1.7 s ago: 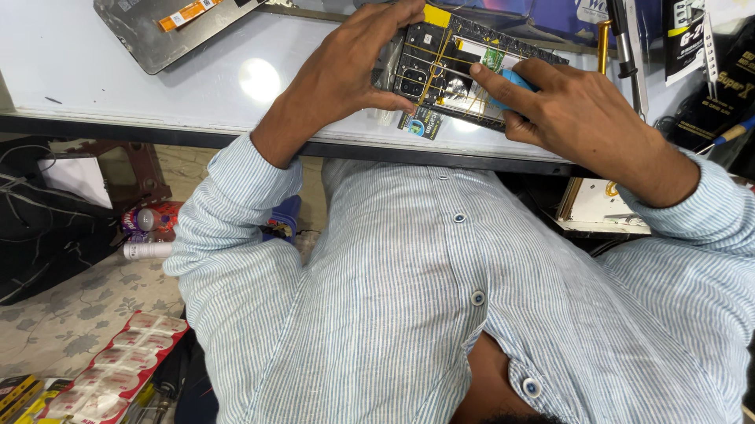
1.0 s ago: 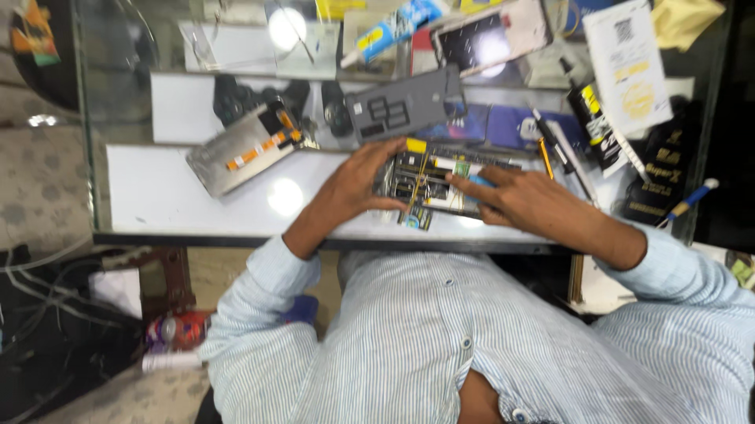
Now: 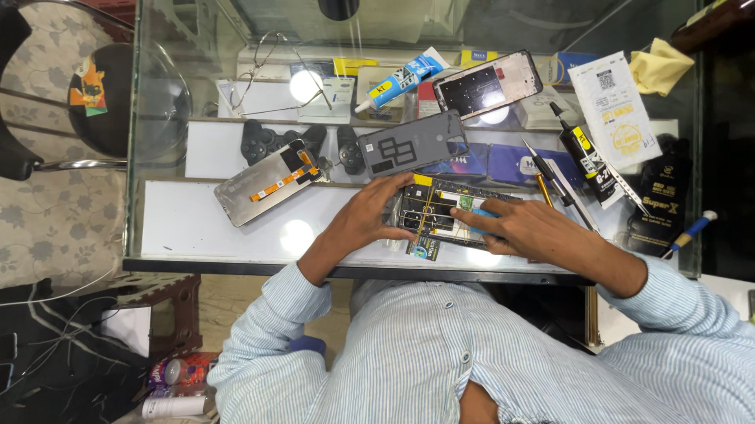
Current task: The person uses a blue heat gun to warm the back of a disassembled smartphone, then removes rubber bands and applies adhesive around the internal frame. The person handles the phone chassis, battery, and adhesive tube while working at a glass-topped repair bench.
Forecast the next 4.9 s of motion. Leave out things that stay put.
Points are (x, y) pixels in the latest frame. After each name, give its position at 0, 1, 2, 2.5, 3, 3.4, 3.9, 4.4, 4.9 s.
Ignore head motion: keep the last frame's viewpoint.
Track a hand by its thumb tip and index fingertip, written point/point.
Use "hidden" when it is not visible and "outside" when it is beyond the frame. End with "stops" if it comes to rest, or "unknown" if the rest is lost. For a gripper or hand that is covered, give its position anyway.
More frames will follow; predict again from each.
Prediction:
blue electric tool with metal tip: (486, 218) (497, 249) (510, 246) (503, 250) (506, 249) (505, 248) (502, 242) (528, 273) (523, 291)
left hand: (412, 243)/(409, 174) (384, 225)/(383, 217) (391, 194)/(384, 193) (382, 202)/(382, 199) (384, 199)/(374, 195) (384, 199)/(375, 194) (382, 206)/(377, 204) (352, 188)/(356, 182) (426, 242)/(436, 181)
right hand: (489, 238)/(452, 206) (496, 267)/(460, 224) (508, 259)/(484, 214) (498, 261)/(475, 219) (503, 259)/(478, 217) (501, 258)/(478, 215) (497, 253)/(480, 208) (538, 254)/(533, 214) (527, 273)/(521, 237)

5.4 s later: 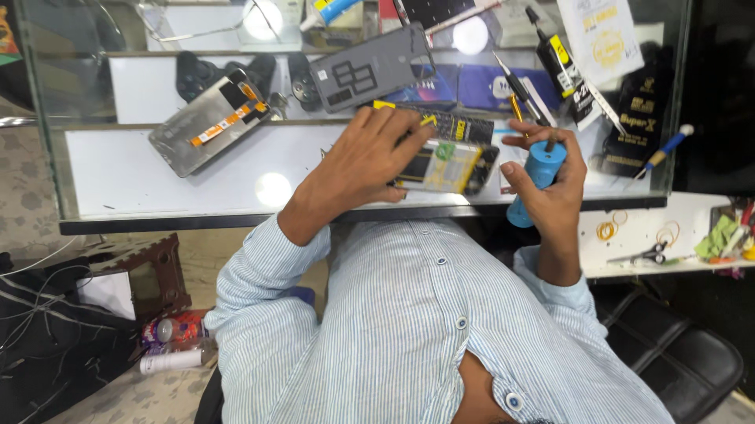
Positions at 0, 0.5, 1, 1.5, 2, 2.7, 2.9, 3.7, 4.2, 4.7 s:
phone chassis with yellow rubber bands: (434, 165) (432, 179) (407, 89) (401, 83) (403, 58) (381, 68) (378, 72) (377, 86) (378, 91) (378, 96)
blue electric tool with metal tip: (534, 183) (511, 190) (469, 182) (500, 164) (472, 125) (432, 177) (429, 186) (424, 188) (423, 188) (437, 186)
left hand: (400, 194)/(428, 130) (398, 206)/(402, 98) (373, 94)/(447, 64) (365, 34)/(443, 36) (371, 15)/(439, 19) (345, 26)/(395, 42) (338, 34)/(395, 52) (358, 51)/(393, 74) (366, 54)/(398, 79) (367, 59)/(400, 85)
right hand: (505, 169)/(528, 146) (491, 188)/(501, 150) (466, 159)/(476, 130) (491, 153)/(505, 108) (457, 136)/(461, 85) (424, 187)/(417, 139) (421, 196)/(412, 151) (417, 199)/(407, 150) (416, 199)/(403, 151) (431, 196)/(421, 151)

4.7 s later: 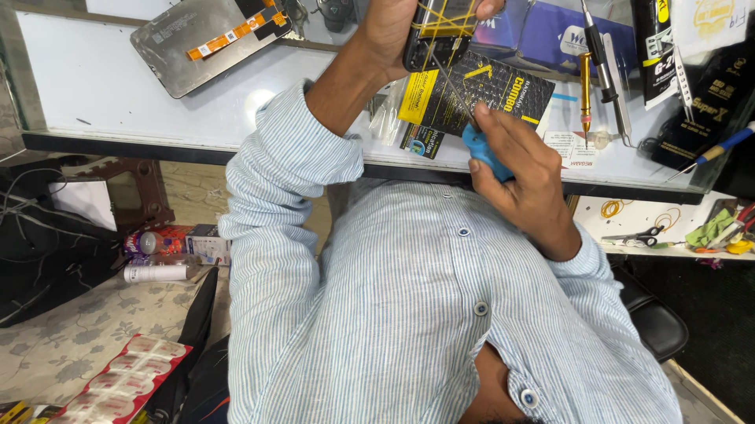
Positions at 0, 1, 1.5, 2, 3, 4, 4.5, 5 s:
phone chassis with yellow rubber bands: (442, 24) (450, 33) (452, 38) (446, 43) (444, 45) (475, 20) (457, 39) (448, 47)
blue electric tool with metal tip: (487, 152) (502, 136) (505, 136) (497, 143) (487, 138) (497, 131) (488, 137) (491, 138)
left hand: outside/(472, 13) outside/(483, 21) outside/(486, 21) outside/(483, 29) outside/(482, 29) outside outside/(487, 20) outside/(485, 29)
right hand: (476, 161)/(481, 107) (489, 147)/(487, 93) (490, 152)/(485, 98) (485, 163)/(475, 112) (473, 151)/(470, 100) (479, 150)/(480, 97) (473, 152)/(472, 101) (475, 151)/(473, 100)

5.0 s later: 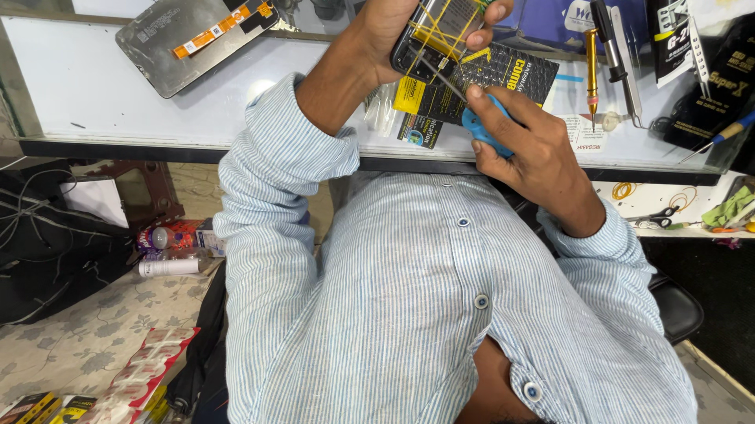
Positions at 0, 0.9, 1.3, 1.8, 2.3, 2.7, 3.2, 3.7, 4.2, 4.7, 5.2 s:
phone chassis with yellow rubber bands: (441, 31) (436, 37) (437, 39) (443, 42) (445, 44) (449, 48) (443, 43) (425, 40) (422, 45) (416, 47) (419, 51)
blue electric tool with metal tip: (490, 127) (483, 134) (483, 132) (483, 131) (484, 134) (488, 131) (490, 132) (498, 157) stops
left hand: outside/(480, 9) outside/(480, 19) outside/(483, 23) outside/(487, 22) outside/(492, 28) outside/(490, 31) outside/(479, 36) outside/(469, 28) outside/(467, 28) outside/(465, 22) outside/(470, 28)
right hand: (473, 141)/(468, 89) (467, 149)/(461, 104) (468, 147)/(463, 101) (468, 147)/(461, 103) (470, 150)/(461, 108) (476, 149)/(465, 111) (475, 148)/(477, 107) (487, 163)/(499, 115) (487, 169)/(498, 125) (484, 172)/(493, 131) (487, 175)/(493, 135)

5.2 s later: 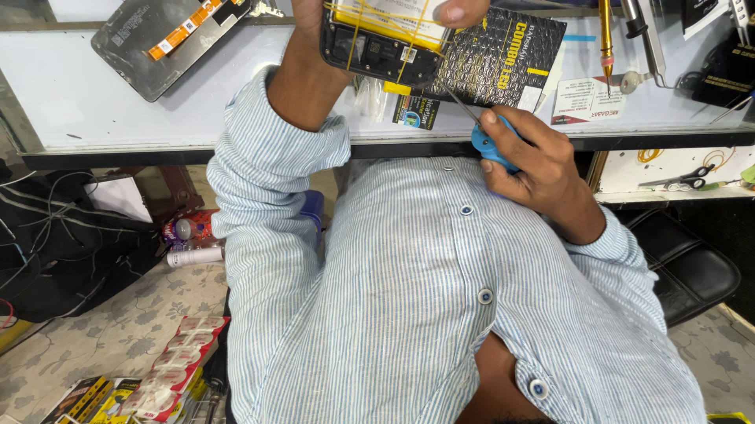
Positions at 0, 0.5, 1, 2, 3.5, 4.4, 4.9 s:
phone chassis with yellow rubber bands: (389, 32) (405, 33) (404, 34) (414, 42) (406, 47) (414, 26) (422, 27)
blue electric tool with metal tip: (494, 144) (477, 144) (504, 142) (517, 137) (521, 143) (547, 141) (536, 131)
left hand: outside outside/(461, 1) outside/(458, 11) outside/(467, 31) outside/(443, 20) outside outside
right hand: (482, 159)/(484, 116) (473, 165)/(464, 129) (490, 154)/(488, 113) (508, 149)/(487, 116) (506, 152)/(502, 114) (555, 148)/(600, 74) (543, 121)/(581, 48)

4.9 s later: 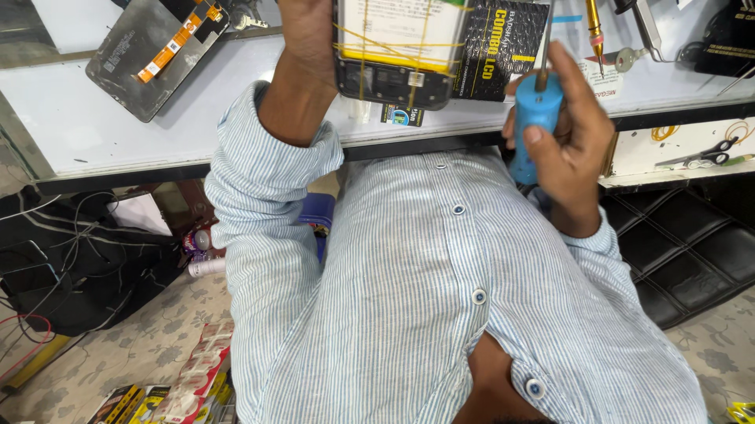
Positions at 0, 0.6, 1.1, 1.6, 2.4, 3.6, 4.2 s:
phone chassis with yellow rubber bands: (399, 38) (425, 58) (443, 72) (447, 116) (482, 109) (474, 107) (462, 104)
blue electric tool with metal tip: (534, 125) (545, 21) (594, 36) stops
left hand: outside (416, 60)/(419, 39) (445, 85)/(432, 52) (423, 63)/(408, 24) (406, 25)/(407, 23) (402, 54)/(409, 37) (406, 34)/(391, 43)
right hand: (526, 122)/(558, 45) (532, 41)/outside (478, 94)/(476, 47) (473, 139)/(483, 94) (510, 113)/(502, 75) (504, 102)/(485, 64) (483, 99)/(472, 62)

